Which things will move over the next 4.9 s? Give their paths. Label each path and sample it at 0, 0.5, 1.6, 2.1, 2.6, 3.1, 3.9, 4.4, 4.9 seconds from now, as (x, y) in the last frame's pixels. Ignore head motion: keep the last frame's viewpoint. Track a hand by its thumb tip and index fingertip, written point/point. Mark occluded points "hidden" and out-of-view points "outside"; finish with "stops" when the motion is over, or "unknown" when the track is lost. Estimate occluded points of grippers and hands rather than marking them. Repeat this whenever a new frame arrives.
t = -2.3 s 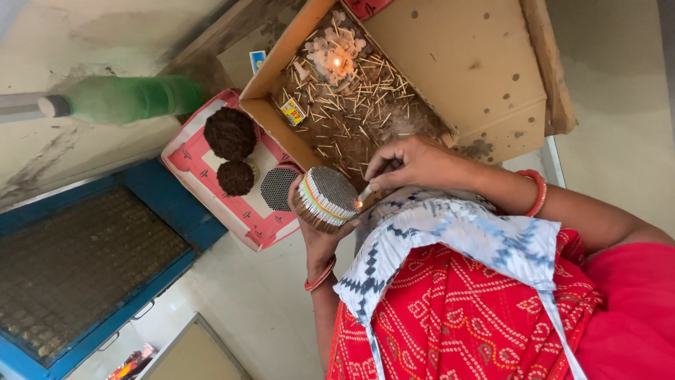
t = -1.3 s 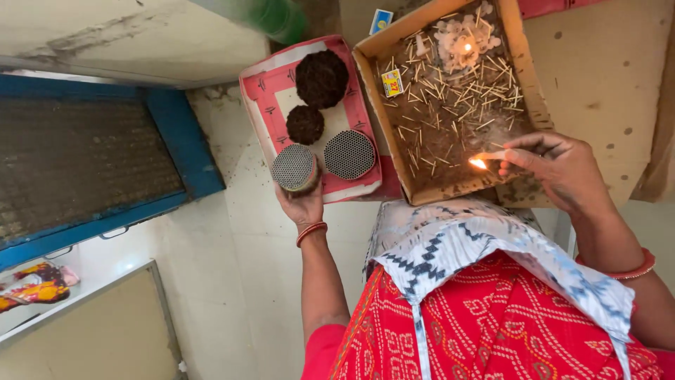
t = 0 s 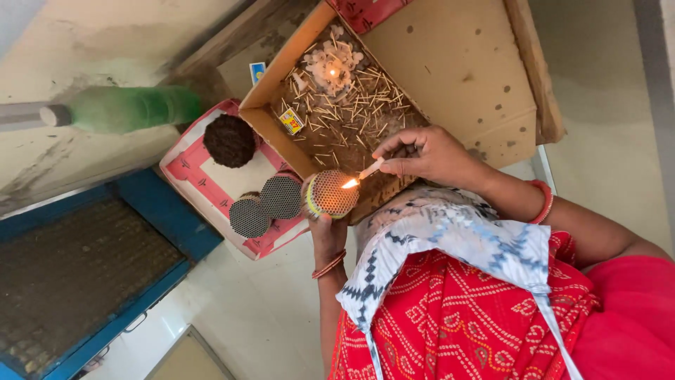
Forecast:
small thin white candle: (370, 170) (354, 157) (357, 161) (363, 171) (361, 171) (347, 158) (351, 168) (361, 187) (366, 186)
left hand: (325, 220)/(315, 176) (367, 211)/(322, 177) (363, 215)/(316, 177) (360, 214)/(311, 178) (358, 213)/(308, 179) (360, 215)/(313, 178) (361, 213)/(317, 177) (358, 214)/(312, 178) (355, 215)/(308, 180)
right hand: (385, 168)/(378, 158) (366, 157)/(361, 147) (366, 161)/(364, 151) (371, 171)/(370, 161) (371, 171)/(370, 160) (358, 157)/(355, 148) (364, 164)/(361, 156) (373, 181)/(369, 174) (375, 183)/(375, 174)

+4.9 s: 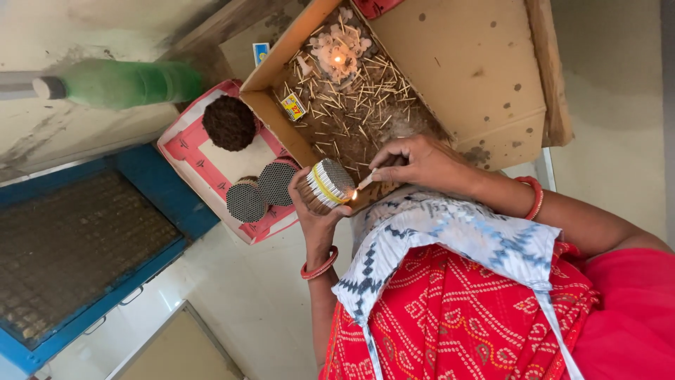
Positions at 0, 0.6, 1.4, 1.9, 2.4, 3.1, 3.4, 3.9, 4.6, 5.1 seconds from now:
small thin white candle: (366, 182) (356, 177) (366, 183) (359, 172) (350, 158) (360, 179) (363, 183) (364, 189) (350, 165) (360, 181)
right hand: (375, 179)/(375, 170) (368, 173)/(366, 163) (375, 179)/(375, 167) (371, 168)/(371, 158) (359, 155)/(360, 147) (368, 175)/(370, 164) (371, 178)/(372, 170) (373, 180)/(372, 174) (358, 160)/(358, 155) (369, 175)/(367, 168)

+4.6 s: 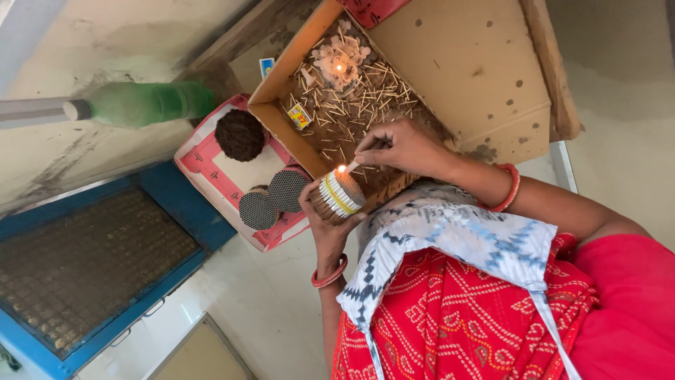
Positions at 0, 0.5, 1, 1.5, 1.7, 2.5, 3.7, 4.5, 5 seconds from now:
round bundle of cones with yellow band: (337, 196) (334, 194) (331, 195) (359, 196) (351, 196) (364, 201) (348, 202) (364, 203) (339, 206)
small thin white candle: (352, 166) (362, 181) (366, 190) (321, 145) (339, 156) (324, 128) (365, 97) (334, 135) (366, 102)
left hand: (367, 215)/(317, 183) (363, 214)/(315, 183) (358, 215)/(311, 183) (383, 209)/(341, 180) (386, 210)/(335, 181) (393, 217)/(347, 179) (380, 219)/(329, 186) (392, 216)/(345, 184) (373, 223)/(319, 192)
right hand: (359, 161)/(360, 156) (370, 174)/(369, 168) (375, 180)/(375, 173) (337, 148)/(337, 136) (345, 157)/(345, 144) (338, 135)/(339, 124) (377, 98)/(378, 84) (344, 140)/(344, 128) (375, 105)/(377, 94)

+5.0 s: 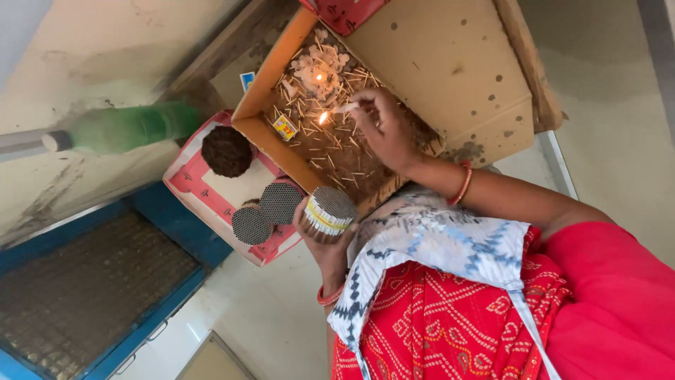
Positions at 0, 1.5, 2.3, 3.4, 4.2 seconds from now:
round bundle of cones with yellow band: (327, 214) (324, 205) stops
small thin white candle: (344, 109) (331, 171) (344, 194) (334, 181) (315, 176)
left hand: (362, 228)/(306, 203) (352, 224)/(306, 192) (342, 226)/(299, 194) (340, 228)/(295, 196) (346, 231)/(300, 196)
right hand: (353, 111)/(354, 100) (339, 164)/(338, 155) (348, 184)/(346, 177) (337, 175)/(338, 164) (321, 167)/(321, 158)

